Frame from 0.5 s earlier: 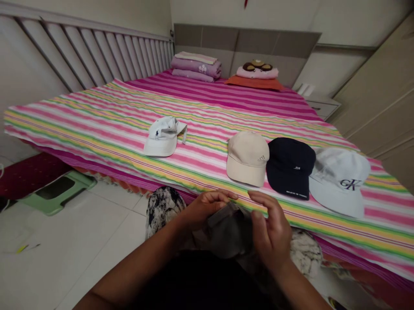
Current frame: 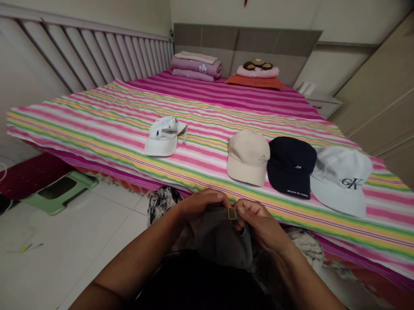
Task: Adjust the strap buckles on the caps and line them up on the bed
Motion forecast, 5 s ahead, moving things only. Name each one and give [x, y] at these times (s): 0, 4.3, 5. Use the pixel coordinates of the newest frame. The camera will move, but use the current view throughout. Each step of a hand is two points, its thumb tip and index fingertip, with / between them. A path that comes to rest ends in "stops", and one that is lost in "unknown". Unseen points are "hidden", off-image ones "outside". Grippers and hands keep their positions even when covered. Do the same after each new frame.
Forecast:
gray cap with white lettering: [221, 239] [209, 149] [211, 148]
right hand: [238, 206]/[238, 218] [220, 153]/[223, 144] [219, 204]/[214, 190]

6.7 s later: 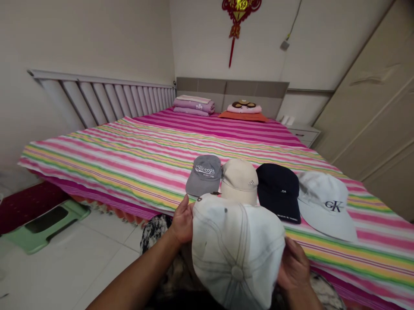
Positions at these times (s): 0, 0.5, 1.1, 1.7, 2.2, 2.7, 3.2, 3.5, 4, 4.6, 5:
white cap with polo logo: [237, 251] [234, 262] [231, 267] [221, 269] [217, 269] [215, 264] [215, 264] [213, 267] [215, 266] [214, 269] [213, 270]
left hand: [193, 198]/[207, 204] [209, 217]/[217, 212] [221, 223]/[223, 217] [231, 228]/[235, 224] [236, 233]/[233, 225] [220, 217]/[221, 214] [215, 213]/[219, 210] [214, 212]/[218, 209] [223, 223]/[221, 214] [225, 229]/[227, 218] [225, 233]/[228, 219]
right hand: [282, 233]/[275, 236] [275, 246]/[261, 239] [273, 263]/[264, 257] [260, 224]/[263, 240] [233, 227]/[232, 229] [242, 220]/[243, 225] [236, 223]/[241, 230] [234, 223]/[240, 233] [230, 221]/[235, 234] stops

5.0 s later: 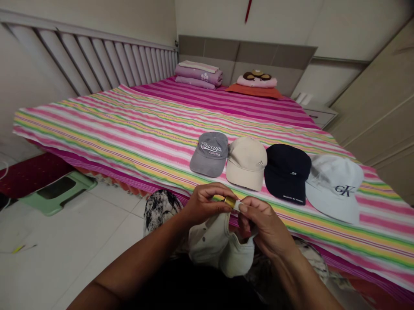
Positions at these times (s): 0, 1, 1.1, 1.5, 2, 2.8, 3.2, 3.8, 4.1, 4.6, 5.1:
white cap with polo logo: [220, 245] [217, 246] [217, 246] [216, 246] [216, 246] [214, 245] [211, 243] stops
left hand: [233, 211]/[237, 198] [230, 210]/[234, 198] [231, 211]/[234, 199] [228, 209]/[233, 199] [226, 206]/[230, 199] [224, 205]/[226, 200] [220, 203]/[224, 199] [223, 210]/[225, 200] [219, 203]/[233, 196] [213, 192]/[216, 193] [227, 214]/[215, 218]
right hand: [239, 203]/[243, 214] [233, 202]/[236, 212] [233, 203]/[237, 213] [232, 201]/[235, 214] [228, 205]/[233, 215] [228, 204]/[232, 213] [228, 208]/[230, 218] [223, 209]/[227, 212] [219, 214]/[220, 202] [227, 212]/[225, 210] [224, 215]/[223, 202]

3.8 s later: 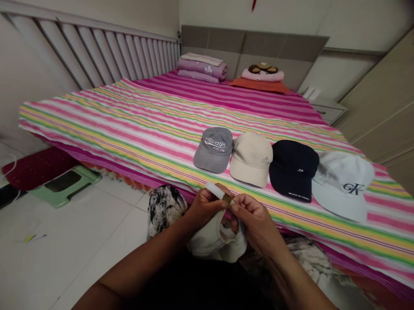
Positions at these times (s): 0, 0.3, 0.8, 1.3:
left hand: [230, 205]/[231, 196] [226, 199]/[239, 192] [219, 188]/[222, 188] [234, 210]/[221, 213]
right hand: [230, 205]/[233, 207] [225, 209]/[226, 198] [233, 208]/[232, 206] [231, 211]/[229, 198]

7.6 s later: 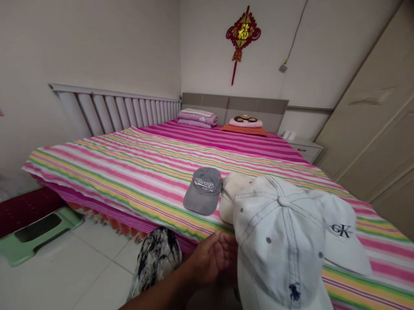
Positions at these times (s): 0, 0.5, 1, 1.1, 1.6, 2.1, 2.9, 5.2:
gray cap with white lettering: [204, 190] [204, 190] [204, 190] [204, 190] [196, 179] [198, 183] [199, 187] [206, 191]
white cap with polo logo: hidden [274, 238] [203, 192] [190, 180] [174, 170] [178, 177] [174, 184] [173, 179]
left hand: [223, 230]/[236, 241] [222, 283]/[238, 268] [170, 213]/[179, 199] [164, 199]/[171, 185] [158, 184]/[160, 172] [163, 186]/[165, 176] [158, 200]/[158, 198] [203, 222]/[205, 207]

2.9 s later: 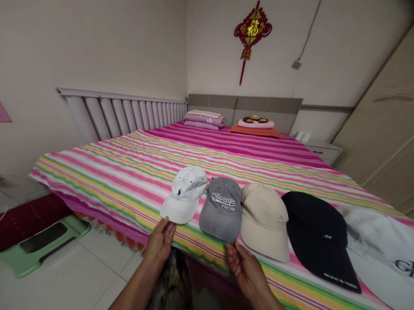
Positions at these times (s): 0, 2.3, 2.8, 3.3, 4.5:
white cap with polo logo: [184, 195] [189, 198] [188, 194] [191, 205] outside
left hand: [169, 216]/[168, 213] [231, 260]/[232, 239] [178, 221]/[178, 222] [188, 255]/[186, 233] outside/[275, 304]
right hand: [233, 240]/[234, 243] [275, 304]/[267, 278] unknown

